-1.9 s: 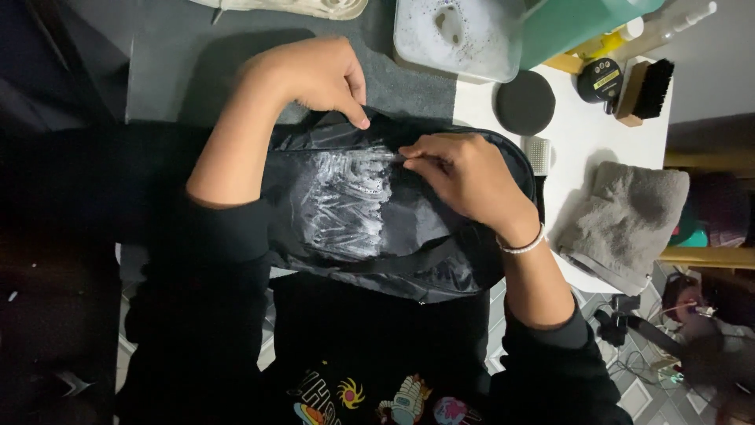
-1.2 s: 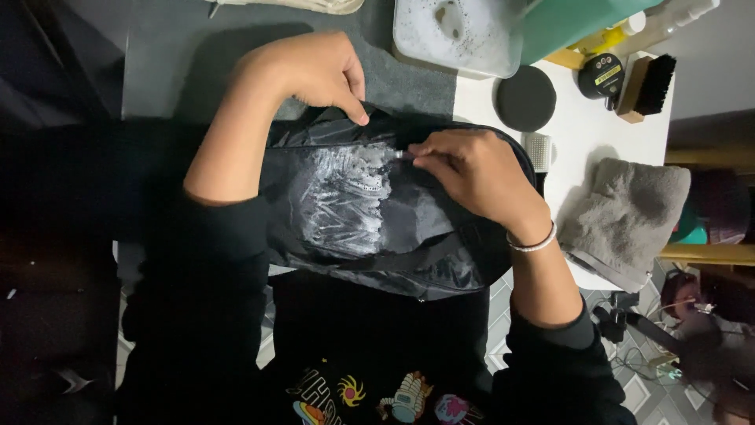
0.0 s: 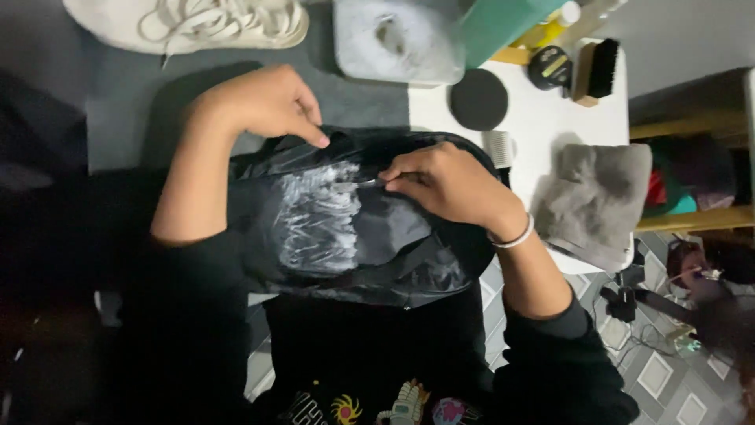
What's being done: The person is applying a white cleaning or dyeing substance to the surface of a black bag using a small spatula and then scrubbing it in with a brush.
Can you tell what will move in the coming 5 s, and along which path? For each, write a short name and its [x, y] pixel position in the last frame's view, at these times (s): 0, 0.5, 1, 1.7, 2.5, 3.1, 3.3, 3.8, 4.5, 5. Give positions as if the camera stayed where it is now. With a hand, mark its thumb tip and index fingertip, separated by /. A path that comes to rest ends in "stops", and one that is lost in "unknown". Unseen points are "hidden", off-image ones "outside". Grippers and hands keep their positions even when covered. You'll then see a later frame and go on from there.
small toothbrush: [369, 183] [371, 176] [372, 169] [366, 193] [370, 187] [368, 188] [369, 189] [368, 188] [367, 188] [349, 200]
left hand: [328, 143]/[317, 135] [326, 144]/[315, 138] [326, 145]/[316, 139] [333, 142]/[324, 126] [331, 147]/[321, 129] [330, 151]/[320, 130] [329, 151]/[319, 130] [329, 151]/[318, 131] [329, 153]/[319, 133] [300, 173]/[285, 166]
right hand: [387, 187]/[381, 181] [391, 180]/[387, 181] [396, 174]/[390, 171] [395, 194]/[385, 197] [393, 189]/[387, 186] [395, 195]/[388, 189] [395, 194]/[387, 191] [388, 193]/[382, 188] [388, 188]/[380, 188] [369, 200]/[366, 197]

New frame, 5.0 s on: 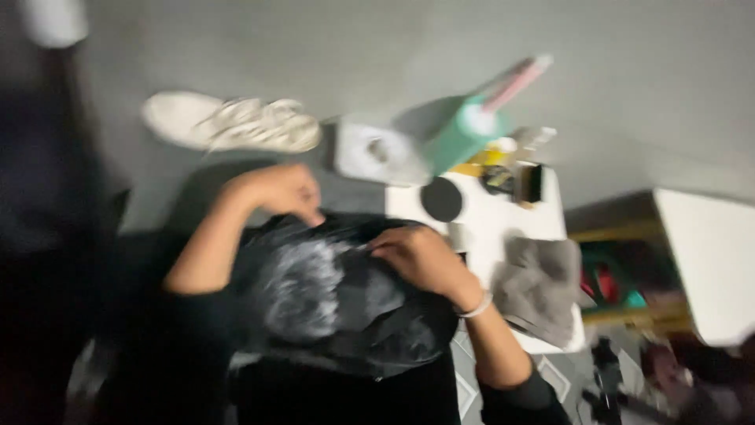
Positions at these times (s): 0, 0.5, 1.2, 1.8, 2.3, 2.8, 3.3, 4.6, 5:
small toothbrush: [357, 248] [261, 329] [361, 248] [369, 240] [366, 242] [371, 235] [365, 245] [354, 253] [345, 295]
left hand: [317, 222]/[306, 215] [201, 321]/[186, 332] [330, 215]/[324, 203] [350, 206]/[341, 201] [349, 207]/[338, 200] [348, 207]/[340, 198] [349, 209]/[340, 195] [345, 209]/[337, 204] [345, 209]/[335, 204]
right hand: [374, 251]/[371, 249] [276, 325]/[269, 325] [380, 250]/[375, 250] [388, 242]/[380, 244] [385, 247]/[378, 249] [389, 237]/[384, 243] [386, 250]/[380, 256] [373, 263]/[381, 272] [373, 308]/[366, 306]

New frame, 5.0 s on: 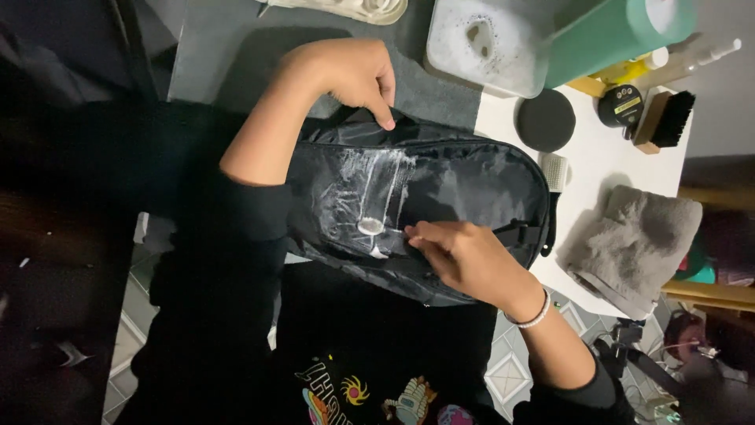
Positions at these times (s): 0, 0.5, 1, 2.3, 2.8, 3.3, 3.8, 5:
small toothbrush: [389, 230] [392, 222] [385, 184] [371, 194] [365, 239] [365, 175] [354, 238] [370, 239]
right hand: [421, 247]/[412, 244] [417, 232]/[421, 247] [409, 197]/[416, 207] [397, 206]/[393, 213] [406, 244]/[391, 256] [389, 189]/[391, 196] [380, 247]/[388, 256] [395, 249]/[401, 258]

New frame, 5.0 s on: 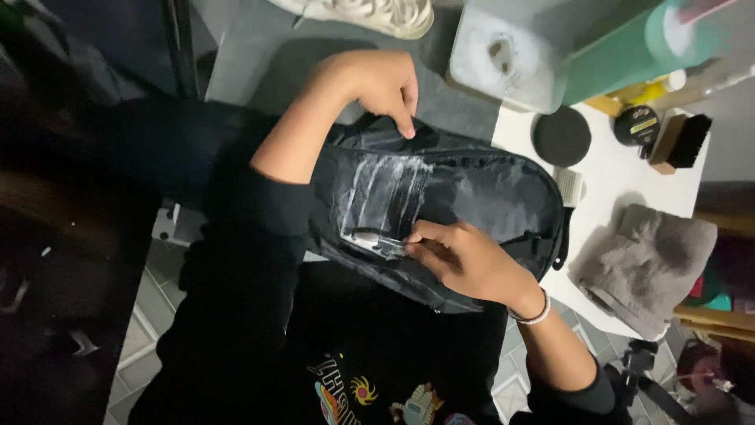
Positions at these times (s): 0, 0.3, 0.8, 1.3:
small toothbrush: [386, 241] [419, 175] [423, 220] [421, 186]
right hand: [410, 252]/[415, 261] [441, 193]/[440, 191] [453, 228]/[441, 226] [444, 197]/[446, 203]

